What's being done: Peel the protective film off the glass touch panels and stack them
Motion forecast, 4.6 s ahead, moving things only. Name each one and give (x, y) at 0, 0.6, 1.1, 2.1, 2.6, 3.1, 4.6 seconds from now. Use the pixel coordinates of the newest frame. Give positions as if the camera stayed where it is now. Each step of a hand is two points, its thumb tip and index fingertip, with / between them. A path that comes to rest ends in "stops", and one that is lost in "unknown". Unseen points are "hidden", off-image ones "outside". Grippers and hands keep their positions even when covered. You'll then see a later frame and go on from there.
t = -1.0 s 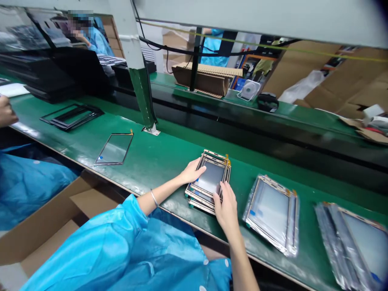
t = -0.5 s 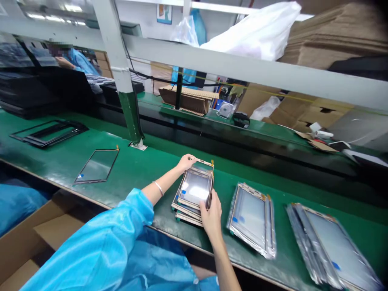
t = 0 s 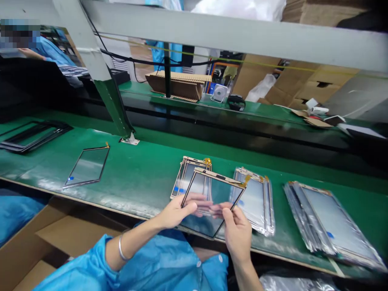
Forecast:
glass touch panel: (211, 204) (192, 232) (175, 247) (172, 250) (174, 253) (173, 229) (192, 182)
thin backing film strip: hidden hidden hidden hidden (223, 233) (257, 263) outside
left hand: (199, 205)/(207, 198) (189, 219)/(194, 219) (182, 237)/(186, 239) (183, 242)/(186, 248) (175, 223)/(179, 232) (174, 213)/(178, 215) (183, 185)/(190, 179)
right hand: (228, 205)/(221, 207) (227, 207)/(226, 220) (215, 212)/(211, 214) (213, 216)/(214, 225) (246, 245)/(245, 254) (275, 252)/(275, 254) outside

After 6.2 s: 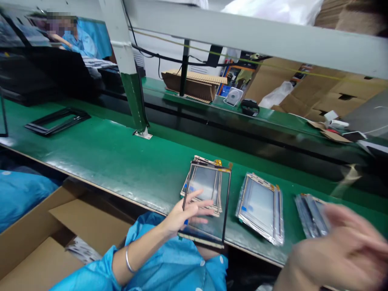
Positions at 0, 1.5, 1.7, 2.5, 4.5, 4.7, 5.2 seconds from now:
glass touch panel: (206, 202) (100, 157) (94, 161) (100, 159) stops
glass touch panel: (203, 183) (203, 183) (203, 183) (197, 215) (192, 236) (191, 237) (191, 177)
left hand: (197, 205)/(203, 190) (98, 157)/(93, 148) (127, 156)/(126, 147) (196, 206)/(201, 202) (194, 233)/(201, 236) (192, 234)/(201, 237) (183, 175)/(189, 169)

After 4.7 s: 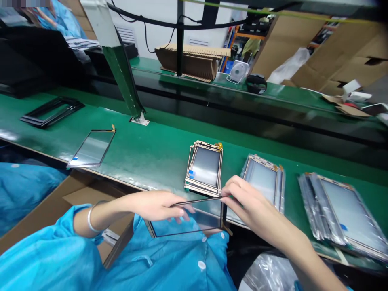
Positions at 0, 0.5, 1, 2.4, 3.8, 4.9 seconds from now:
glass touch panel: (186, 217) (187, 161) (192, 158) (187, 174) (103, 146) (103, 147)
glass touch panel: (205, 166) (205, 166) (205, 166) (205, 166) (205, 166) (203, 181)
left hand: (188, 214)/(197, 217) (179, 159)/(187, 153) (183, 162)/(186, 149) (183, 183)/(187, 168) (117, 143)/(108, 133) (196, 181)/(203, 173)

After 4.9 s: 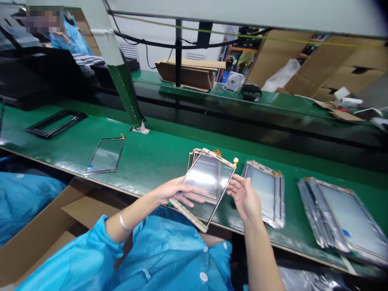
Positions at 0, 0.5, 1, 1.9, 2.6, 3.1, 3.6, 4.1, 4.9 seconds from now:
glass touch panel: (203, 188) (189, 212) (180, 230) (181, 224) (181, 212) (182, 222) (187, 185) (193, 172) (192, 178)
thin backing film strip: hidden hidden hidden hidden (269, 213) (259, 222) (250, 232) hidden hidden
left hand: (195, 188)/(203, 180) (187, 204)/(197, 194) (184, 228)/(196, 220) (183, 227)/(195, 220) (180, 204)/(192, 199) (185, 223)/(198, 220) (184, 180)/(190, 172) (185, 174)/(190, 160) (183, 184)/(190, 169)
right hand: (242, 176)/(229, 177) (226, 191)/(222, 203) (215, 200)/(215, 205) (220, 203)/(218, 208) (284, 216)/(286, 216) (220, 204)/(218, 209) (256, 242)/(253, 241) (272, 257)/(267, 256) (207, 209)/(205, 213)

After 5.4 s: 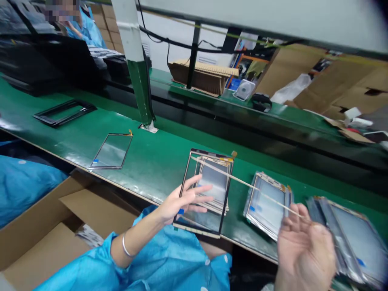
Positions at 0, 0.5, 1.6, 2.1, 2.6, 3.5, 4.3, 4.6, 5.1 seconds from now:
glass touch panel: (204, 192) (202, 179) (210, 195) (176, 166) (124, 150) (112, 144) stops
glass touch panel: (213, 184) (213, 184) (213, 184) (213, 184) (213, 184) (213, 179) (207, 214) (201, 218) (190, 242)
left hand: (196, 194)/(201, 176) (193, 182)/(194, 165) (209, 215)/(207, 188) (172, 163)/(163, 149) (125, 148)/(119, 139) (216, 174)/(212, 164) (201, 208)/(207, 200) (200, 211)/(205, 204) (193, 239)/(201, 235)
right hand: (317, 220)/(330, 228) outside (241, 237)/(237, 241) unknown

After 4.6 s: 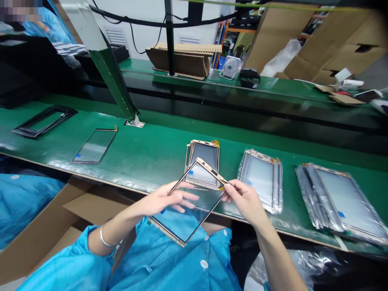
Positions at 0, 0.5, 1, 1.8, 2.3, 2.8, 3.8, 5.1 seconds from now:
glass touch panel: (189, 201) (178, 224) (178, 211) (178, 217) (187, 173) (196, 170) (193, 179) (116, 155)
thin backing film strip: hidden hidden (224, 212) (223, 177) hidden hidden hidden hidden
left hand: (186, 195)/(193, 188) (181, 221)/(191, 217) (179, 200)/(187, 197) (180, 216)/(192, 213) (180, 169)/(186, 162) (188, 172)/(192, 157) (183, 184)/(187, 166) (126, 153)/(117, 140)
right hand: (224, 184)/(223, 193) (214, 198)/(212, 203) (233, 218)/(227, 222) (215, 197)/(213, 201) unknown

